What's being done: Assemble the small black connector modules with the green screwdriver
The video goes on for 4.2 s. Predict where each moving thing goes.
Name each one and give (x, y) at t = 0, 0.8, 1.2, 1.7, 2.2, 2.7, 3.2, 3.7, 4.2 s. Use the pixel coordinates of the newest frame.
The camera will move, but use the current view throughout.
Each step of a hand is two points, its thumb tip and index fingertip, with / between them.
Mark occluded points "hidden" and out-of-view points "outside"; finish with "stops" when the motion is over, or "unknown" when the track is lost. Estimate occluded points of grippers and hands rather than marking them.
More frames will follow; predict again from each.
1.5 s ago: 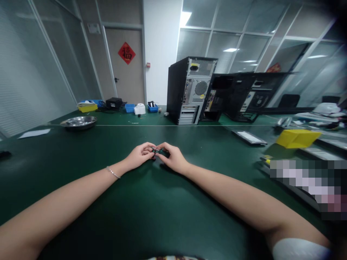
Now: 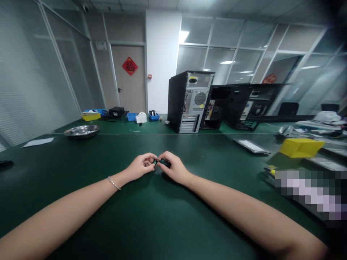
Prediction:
left hand: (155, 168)/(158, 161) (154, 157)/(156, 155) (152, 155)/(155, 154) (153, 158)/(155, 155) (154, 160)/(156, 158) stops

